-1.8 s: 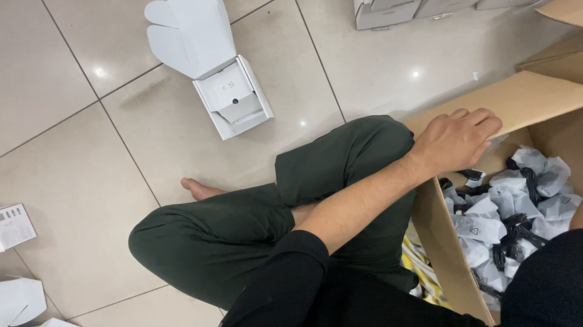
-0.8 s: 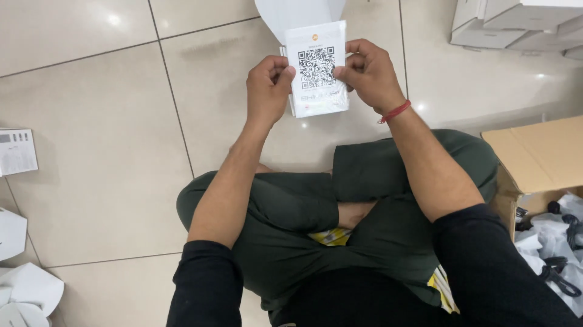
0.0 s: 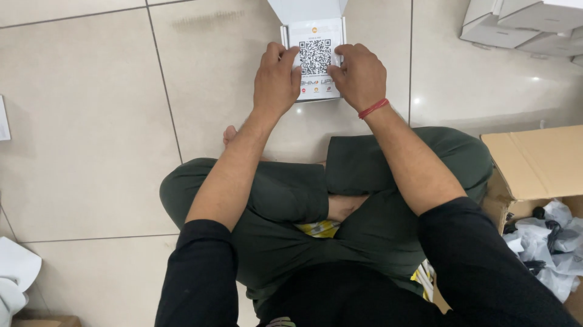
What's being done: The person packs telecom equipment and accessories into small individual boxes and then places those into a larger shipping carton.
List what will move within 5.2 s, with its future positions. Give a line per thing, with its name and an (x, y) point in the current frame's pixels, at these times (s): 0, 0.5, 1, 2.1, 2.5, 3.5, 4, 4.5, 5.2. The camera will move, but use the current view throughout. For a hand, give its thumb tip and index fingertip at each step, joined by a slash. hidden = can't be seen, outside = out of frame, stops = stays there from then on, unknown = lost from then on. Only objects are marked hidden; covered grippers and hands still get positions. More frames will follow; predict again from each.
white JioVoiceBox box: (314, 50) (317, 53) (302, 71) (320, 66) (325, 70) (332, 71) (322, 67) (319, 60) (323, 61)
QR code card in plastic sleeve: (315, 59) (319, 64) (313, 92) (313, 92) hidden hidden hidden hidden hidden
left hand: (298, 71)/(295, 50) (296, 74)/(296, 48) (272, 53)/(267, 40) (304, 64)/(293, 28) (302, 81)/(290, 33) (299, 54)/(274, 39) (317, 90)/(298, 102) (310, 69)/(292, 71) (309, 67)/(293, 72)
right hand: (329, 70)/(337, 52) (327, 73)/(339, 32) (325, 65)/(340, 36) (332, 70)/(338, 25) (344, 69)/(346, 26) (378, 56)/(365, 28) (341, 82)/(362, 62) (335, 95)/(350, 61) (333, 100)/(355, 73)

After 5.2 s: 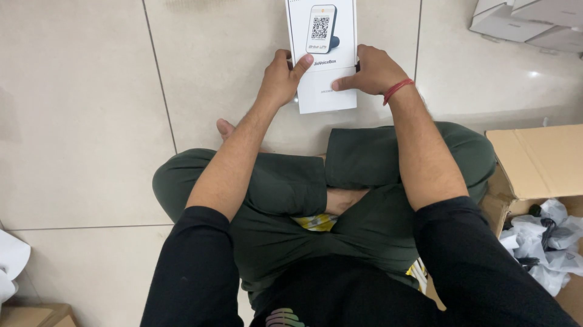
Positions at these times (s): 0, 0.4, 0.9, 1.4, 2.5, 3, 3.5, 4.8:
white JioVoiceBox box: (323, 50) (322, 48) (315, 36) (309, 26) hidden hidden outside outside
left hand: (309, 55)/(292, 61) (310, 59)/(291, 57) (303, 79)/(303, 27) (305, 58)/(274, 25) (328, 46)/(320, 16) (331, 53)/(319, 23) (333, 54)/(323, 25) unknown
right hand: (333, 90)/(356, 63) (334, 90)/(351, 46) (338, 71)/(335, 18) (330, 60)/(347, 14) unknown

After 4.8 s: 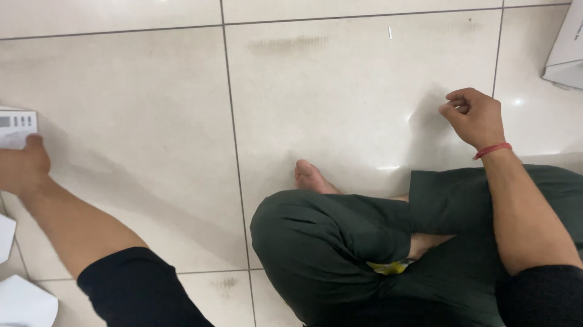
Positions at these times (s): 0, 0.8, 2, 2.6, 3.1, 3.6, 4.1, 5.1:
white JioVoiceBox box: hidden (251, 115) (474, 104) (470, 107) (454, 110) (467, 119) (463, 131) (498, 129)
right hand: (445, 107)/(451, 98) (438, 105)/(444, 96) (442, 99)/(449, 92) (437, 102)/(456, 76) (426, 105)/(433, 96) (450, 91)/(450, 89) (449, 96)/(444, 99) (527, 87)/(503, 94)

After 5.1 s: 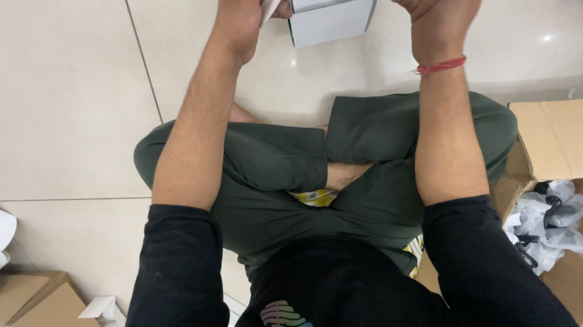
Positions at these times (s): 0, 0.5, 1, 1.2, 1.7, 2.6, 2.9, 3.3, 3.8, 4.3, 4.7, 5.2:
white JioVoiceBox box: (332, 16) (320, 16) (308, 20) (309, 19) (316, 29) (319, 34) (321, 32) (326, 31) (317, 30) (320, 25) (318, 21) (327, 8)
white cardboard insert with finger hole: hidden (312, 14) (312, 14) (306, 18) (315, 29) (316, 23) (319, 18) (323, 15) (318, 17) (319, 1) outside outside
left hand: outside outside (295, 7)/outside (295, 28)/outside (281, 39)/outside (295, 29)/(288, 1) (296, 6)/(291, 9) (298, 6)/(293, 6) (297, 2)/outside (304, 24)/outside (298, 23)/outside (295, 25)/outside
right hand: outside (344, 27)/(350, 1) (337, 46)/(349, 4) (333, 53)/(347, 9) (345, 41)/outside (347, 15)/outside (352, 2)/outside (342, 21)/outside (347, 43)/outside (337, 14)/outside (340, 30)/outside (349, 54)/outside

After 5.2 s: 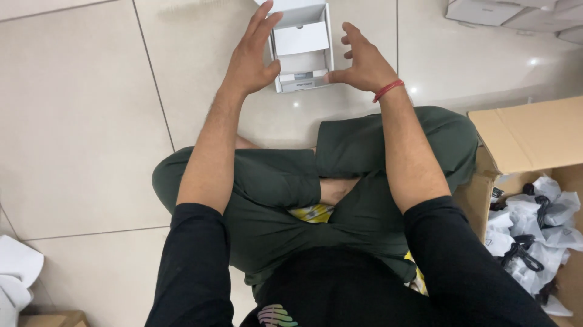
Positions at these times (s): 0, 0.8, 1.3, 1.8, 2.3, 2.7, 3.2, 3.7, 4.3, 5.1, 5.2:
bagged black power adapter with cable: hidden hidden hidden (441, 71) (336, 57) (305, 67) (304, 58) (311, 59) (309, 58) (310, 63) (311, 64)
left hand: (280, 60)/(278, 14) (555, 200)/(576, 190) (525, 195)/(543, 189) (311, 67)/(310, 42) (292, 83)/(294, 49) (281, 59)/(275, 25) (290, 68)/(281, 31) (303, 73)/(288, 74) (286, 66)/(286, 62) (290, 58)/(291, 48) (289, 61)/(293, 59)
right hand: (328, 80)/(351, 18) (537, 166)/(545, 158) (514, 161)/(530, 146) (451, 87)/(446, 61) (336, 70)/(332, 51) (304, 77)/(303, 56) (325, 65)/(329, 57) (314, 66)/(334, 54) (335, 59)/(320, 54) stops

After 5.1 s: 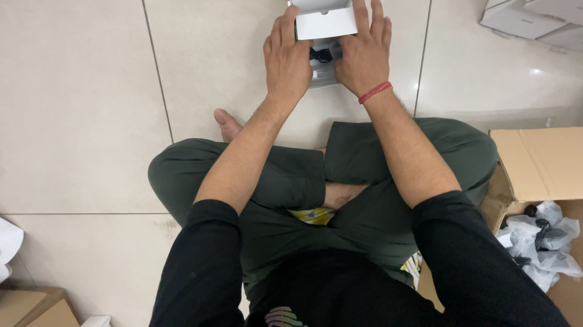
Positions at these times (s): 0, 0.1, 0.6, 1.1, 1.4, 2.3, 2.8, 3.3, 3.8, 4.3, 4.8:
white cardboard insert with finger hole: (325, 23) (325, 23) (325, 23) (325, 23) (325, 23) (323, 32) (322, 33) (319, 34) (315, 48) (320, 38) (322, 31)
left hand: (303, 47)/(306, 36) (302, 50)/(307, 48) (301, 52)/(308, 50) (301, 54)/(306, 39) (300, 50)/(305, 40) (309, 55)/(310, 9) (297, 59)/(306, 22) (320, 56)/(304, 18) (302, 41)/(281, 9) (310, 61)/(278, 0) (296, 47)/(296, 30)
right hand: (350, 56)/(337, 44) (351, 56)/(339, 44) (346, 59)/(346, 45) (337, 63)/(339, 34) (346, 45)/(354, 33) (341, 62)/(342, 9) (340, 55)/(344, 19) (328, 61)/(339, 26) (337, 60)/(335, 51) (342, 57)/(343, 47) (327, 58)/(342, 50)

